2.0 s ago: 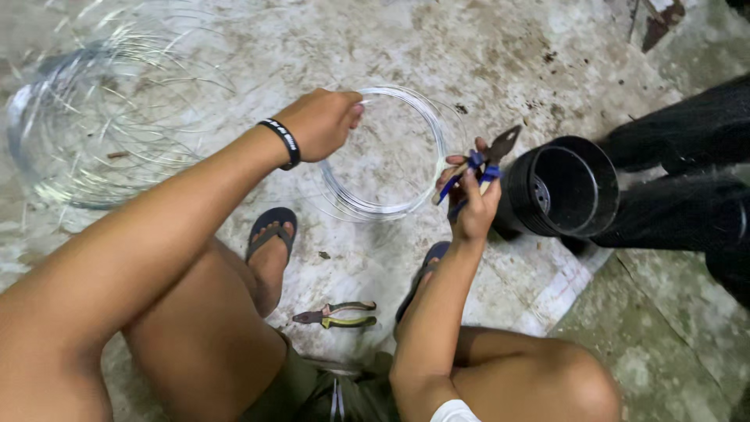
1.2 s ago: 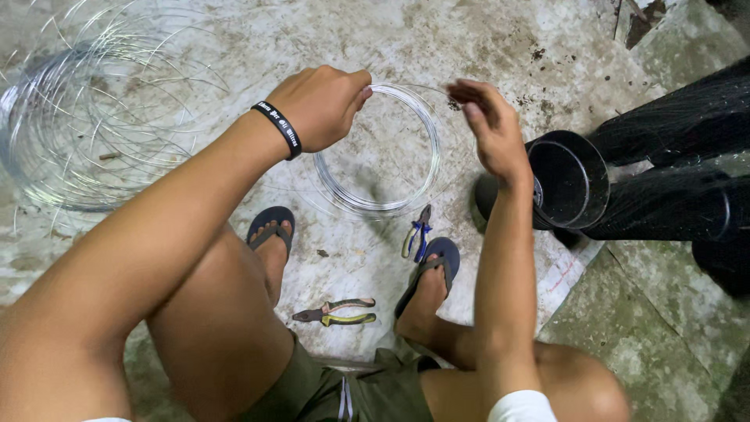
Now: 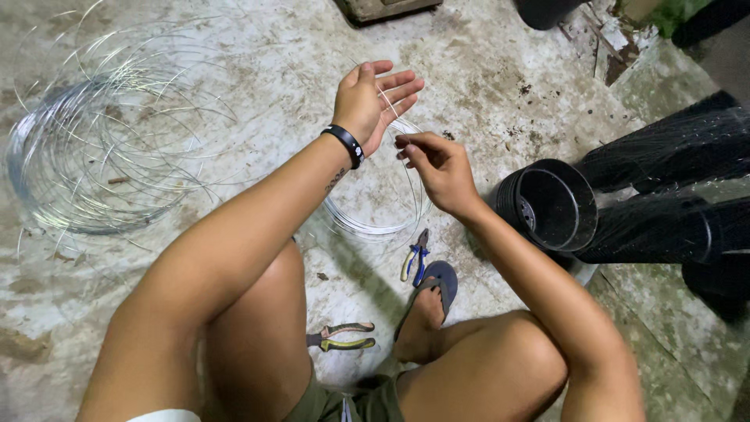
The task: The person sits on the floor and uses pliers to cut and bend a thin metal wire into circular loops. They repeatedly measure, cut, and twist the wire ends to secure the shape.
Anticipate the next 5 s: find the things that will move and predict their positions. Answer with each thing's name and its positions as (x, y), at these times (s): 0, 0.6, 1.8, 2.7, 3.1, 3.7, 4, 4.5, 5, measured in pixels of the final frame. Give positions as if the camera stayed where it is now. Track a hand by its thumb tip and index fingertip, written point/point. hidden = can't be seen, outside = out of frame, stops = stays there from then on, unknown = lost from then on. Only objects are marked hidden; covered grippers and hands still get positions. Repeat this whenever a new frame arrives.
thin metal wire strand: (398, 124) (414, 140) (431, 136) (439, 140) stops
left hand: (364, 62)/(388, 65) (398, 63)/(418, 70) (423, 89)/(398, 53) (422, 72)/(402, 50) (428, 78)/(407, 53) (431, 84)/(417, 60) (429, 86)/(412, 57) (429, 83)/(416, 63) (435, 90)/(428, 68)
right hand: (407, 148)/(397, 141) (419, 166)/(409, 166) (437, 163)/(428, 165) (446, 170)/(435, 168) (449, 163)/(437, 155) (447, 166)/(436, 166) (449, 162)/(438, 161) (447, 164)/(438, 164) (443, 170)/(433, 173)

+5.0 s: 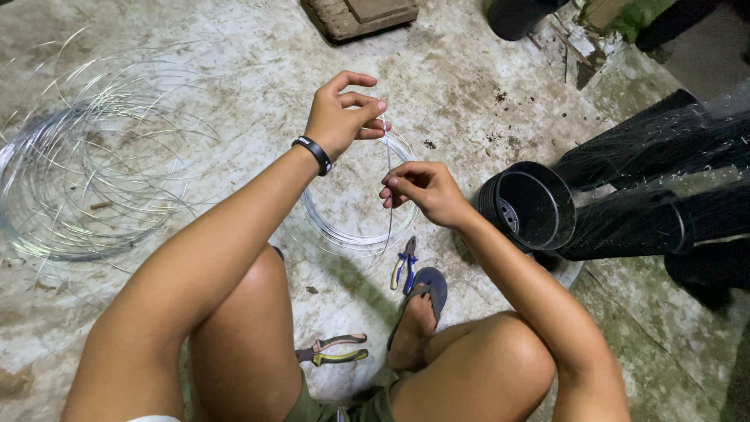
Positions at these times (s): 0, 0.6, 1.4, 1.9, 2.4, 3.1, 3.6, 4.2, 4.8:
thin metal wire strand: (388, 152) (395, 143) (393, 157) (392, 160) (406, 155) (408, 164) stops
left hand: (380, 105)/(374, 84) (381, 92)/(374, 77) (369, 120)/(360, 98) (370, 113)/(361, 95) (383, 114)/(375, 99) (393, 128)/(382, 102) (391, 122)/(384, 104) (394, 122)/(384, 103) (385, 114)/(374, 95)
right hand: (394, 179)/(386, 183) (402, 169)/(393, 172) (403, 181)/(395, 183) (403, 188)/(395, 191) (412, 174)/(405, 175) (413, 181)/(409, 185) (413, 182)/(407, 185) (413, 180)/(408, 185) (413, 187)/(406, 188)

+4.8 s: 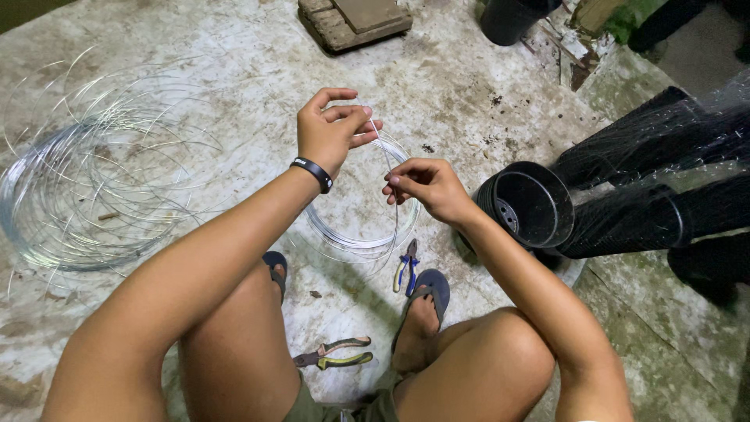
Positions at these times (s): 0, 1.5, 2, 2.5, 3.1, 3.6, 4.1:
thin metal wire strand: (386, 155) (389, 159) (392, 157) (418, 180) (403, 176) (385, 166) (401, 167)
left hand: (366, 111)/(355, 95) (372, 120)/(353, 90) (362, 124)/(355, 113) (416, 214)/(416, 213) (399, 178)/(401, 177) (379, 139)/(376, 138) (389, 169)/(390, 175)
right hand: (396, 178)/(390, 180) (399, 183)/(393, 185) (401, 177)/(395, 178) (421, 170)/(414, 170) (409, 194)/(398, 185) (394, 192)/(389, 195) (405, 181)/(401, 184)

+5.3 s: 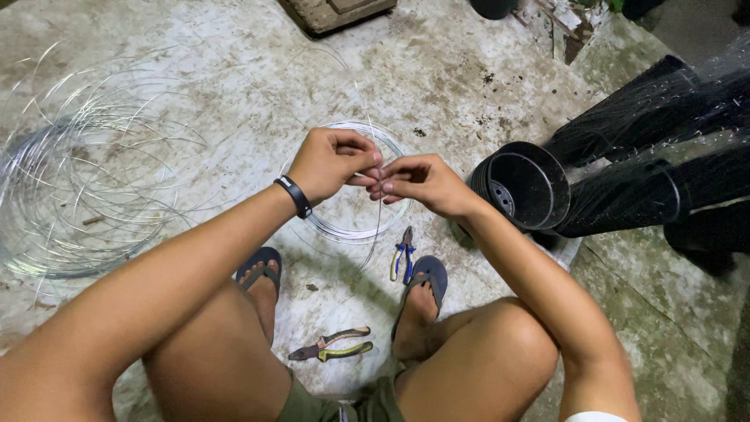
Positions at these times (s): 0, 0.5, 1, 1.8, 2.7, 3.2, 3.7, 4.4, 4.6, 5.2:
thin metal wire strand: (379, 162) (365, 156) (393, 157) (401, 148) (365, 152) (397, 144) (400, 144) (369, 142) (362, 137) (361, 140)
left hand: (375, 157)/(376, 157) (355, 126)/(355, 126) (379, 187)/(378, 191) (392, 195)/(388, 197) (359, 137)/(360, 137) (374, 197)/(373, 196) (380, 199)/(376, 200) (367, 156)/(365, 159) (360, 149)/(359, 152) (360, 145)/(359, 146)
right hand: (389, 185)/(378, 181) (372, 184)/(367, 185) (397, 158)/(392, 160) (407, 150)/(396, 151) (368, 184)/(362, 187) (395, 157)/(388, 160) (397, 155)/(391, 158) (365, 199)/(363, 198) (360, 189)/(356, 192) (360, 189)/(358, 191)

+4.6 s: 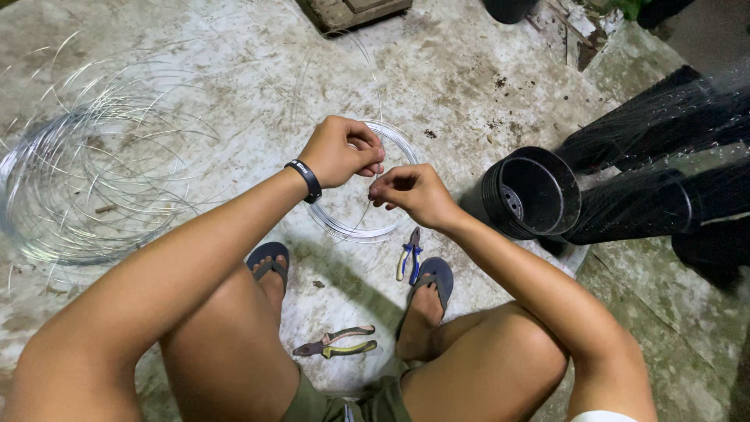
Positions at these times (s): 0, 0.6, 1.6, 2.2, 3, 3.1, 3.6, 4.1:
thin metal wire strand: (382, 141) (381, 143) (406, 139) (409, 138) (402, 170) (393, 188) (386, 225) (396, 237)
left hand: (379, 152)/(378, 154) (379, 148)/(378, 149) (384, 178)/(377, 184) (384, 176)/(381, 180) (382, 184)/(380, 189) (382, 194)/(383, 200) (382, 229)/(377, 232) (397, 337)/(393, 329)
right hand: (378, 191)/(373, 194) (377, 191)/(375, 193) (392, 169)/(390, 169) (393, 166)/(391, 166) (412, 179)/(413, 163) (405, 193)/(400, 176) (395, 228)/(399, 228) (408, 239)/(416, 235)

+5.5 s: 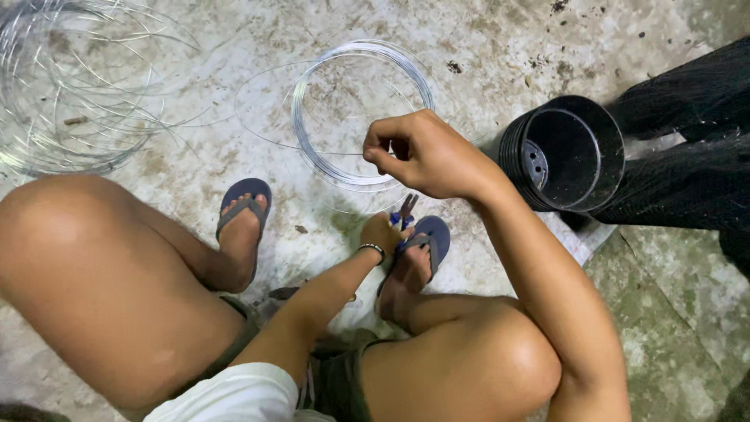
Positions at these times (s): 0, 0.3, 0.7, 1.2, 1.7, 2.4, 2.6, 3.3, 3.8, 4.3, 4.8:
blue-handled pliers: (402, 217) (399, 241) (381, 250) (270, 298) (195, 270) (204, 237) (205, 239) (200, 238) (197, 241) (193, 237) (197, 232)
thin metal wire strand: (349, 154) (337, 155) (328, 154) (309, 200) (292, 193) (286, 187) (278, 192) (267, 207) (267, 210) (266, 209) (272, 206)
left hand: (418, 227)/(396, 224) (414, 254)/(404, 247) (401, 258)/(387, 237) (303, 313)/(314, 273) (241, 306)/(269, 256) (253, 279)/(267, 216) (253, 277)/(266, 215) (252, 276)/(261, 217) (257, 277)/(262, 224) (256, 248)/(255, 219) (255, 243)/(251, 222)
right hand: (369, 156)/(377, 157) (361, 160)/(370, 162) (352, 160)/(362, 164) (330, 199)/(337, 200) (314, 195)/(323, 198) (306, 193)/(314, 195) (298, 199)/(307, 201) (279, 211)/(291, 213) (279, 215)/(291, 216) (279, 215)/(288, 216) (285, 211)/(292, 212)

